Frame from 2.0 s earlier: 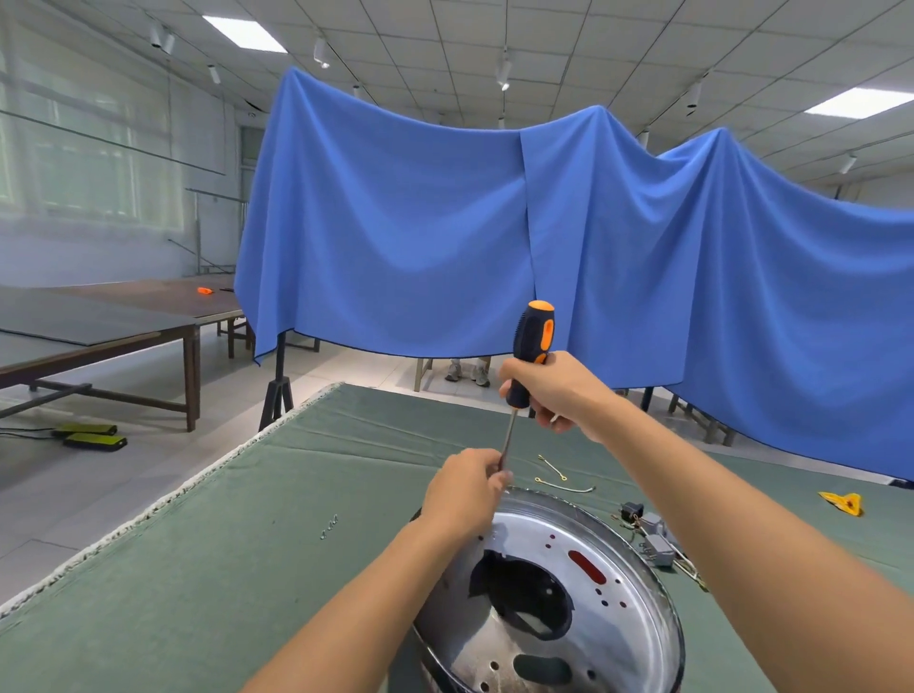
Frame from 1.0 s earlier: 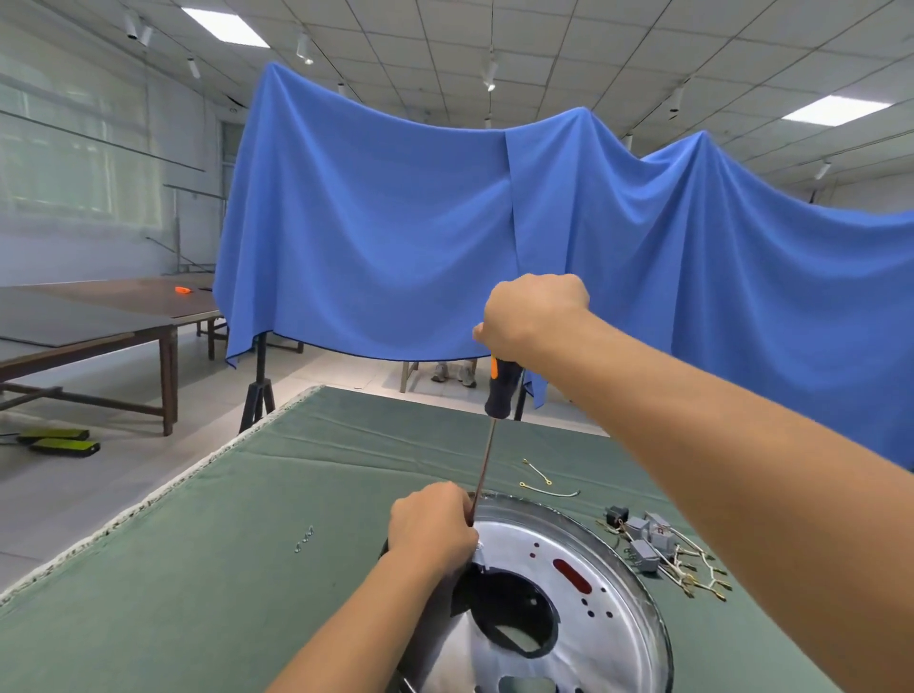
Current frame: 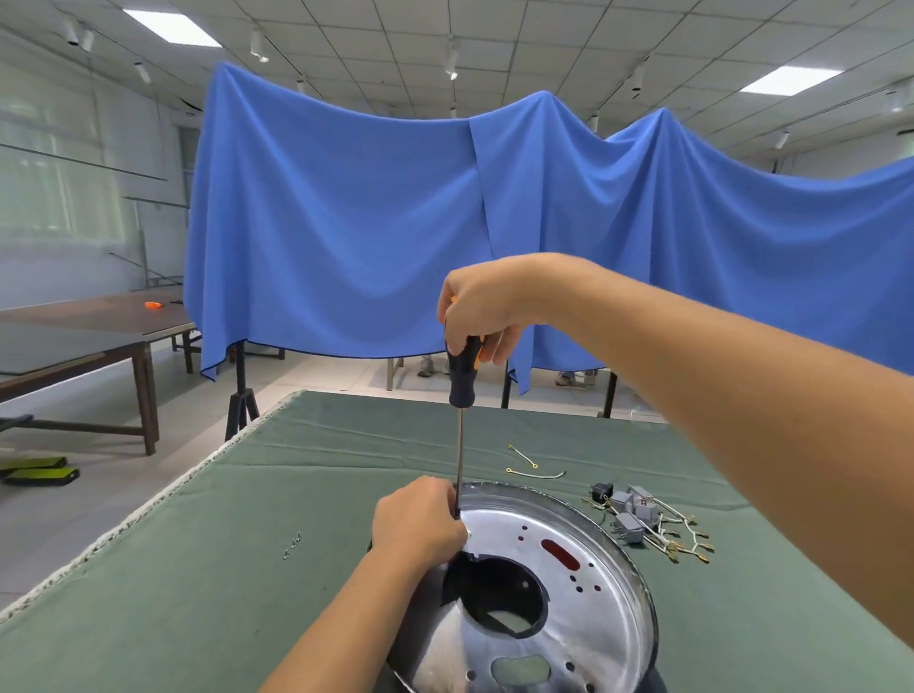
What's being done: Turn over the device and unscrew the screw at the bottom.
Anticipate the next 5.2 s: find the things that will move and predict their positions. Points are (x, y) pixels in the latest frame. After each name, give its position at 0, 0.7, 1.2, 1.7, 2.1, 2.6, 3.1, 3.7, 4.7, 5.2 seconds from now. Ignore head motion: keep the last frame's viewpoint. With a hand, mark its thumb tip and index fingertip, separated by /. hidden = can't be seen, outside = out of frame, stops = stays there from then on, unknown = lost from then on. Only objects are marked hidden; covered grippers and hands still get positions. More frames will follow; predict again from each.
black and orange screwdriver: (461, 400) (471, 397) (479, 400) (486, 399) (496, 398) (500, 397) (485, 394) stops
right hand: (454, 344)/(456, 339) (472, 323)/(476, 332) (486, 330)/(486, 341) (464, 337)/(499, 329) (493, 338)/(507, 336) (493, 323)/(522, 332) (484, 334)/(486, 320) (490, 332)/(492, 327) (476, 332)/(483, 315) (467, 320)/(491, 315)

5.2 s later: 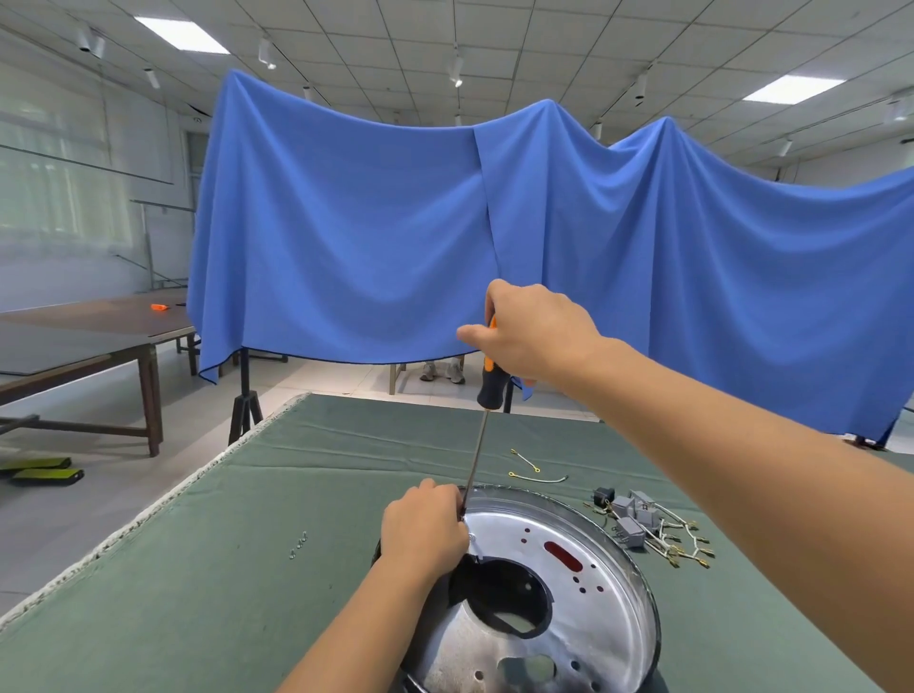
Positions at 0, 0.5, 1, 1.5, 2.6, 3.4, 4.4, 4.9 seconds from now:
black and orange screwdriver: (490, 400) (495, 400) (532, 372) (520, 476) (495, 501) (490, 501) (491, 502) (614, 495)
round perforated metal pan: (521, 596) (519, 597) (513, 595) (505, 593) (511, 602) (524, 604) (522, 602) (553, 618)
left hand: (458, 507)/(458, 498) (456, 504)/(451, 511) (439, 510)/(452, 517) (451, 505)/(454, 493) (347, 506)/(352, 536) (292, 560)/(302, 563) (268, 574)/(270, 547) (414, 543)/(410, 544)
right hand: (472, 325)/(495, 321) (485, 322)/(505, 318) (535, 307)/(551, 296) (508, 466)/(538, 461) (490, 539)/(509, 515) (479, 532)/(501, 513) (484, 530)/(505, 511) (617, 532)/(643, 519)

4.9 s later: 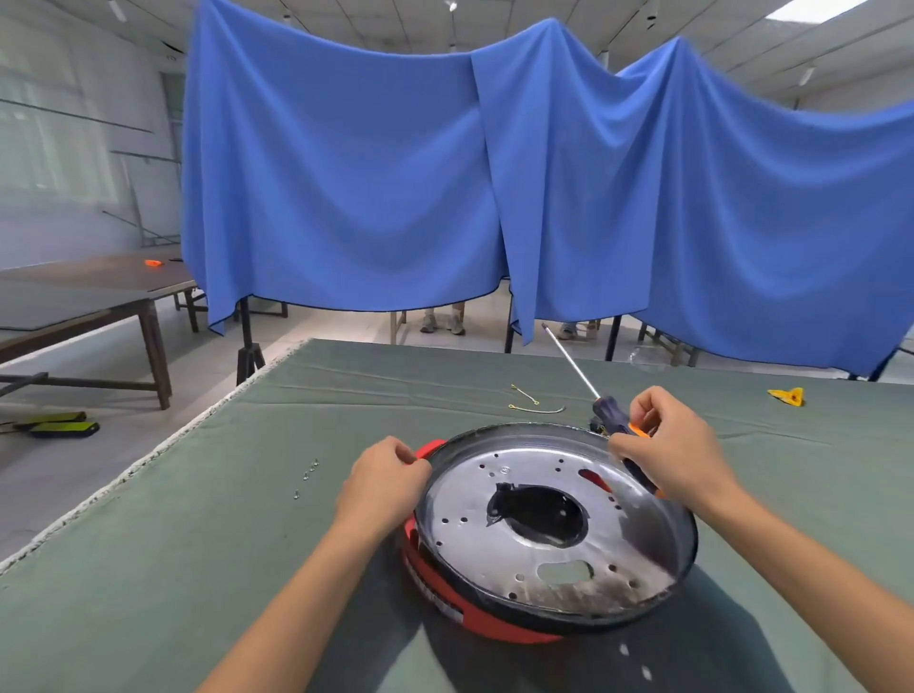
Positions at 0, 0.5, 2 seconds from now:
black and orange screwdriver: (608, 412) (660, 441) hidden
round perforated metal pan: (550, 520) (532, 505) (627, 465)
red plastic ring base: (486, 607) (482, 603) (432, 485)
left hand: (420, 461)/(416, 462) (407, 478)/(396, 492) (533, 509)/(514, 512)
right hand: (611, 445)/(635, 432) (673, 473)/(689, 461) (546, 502)/(555, 476)

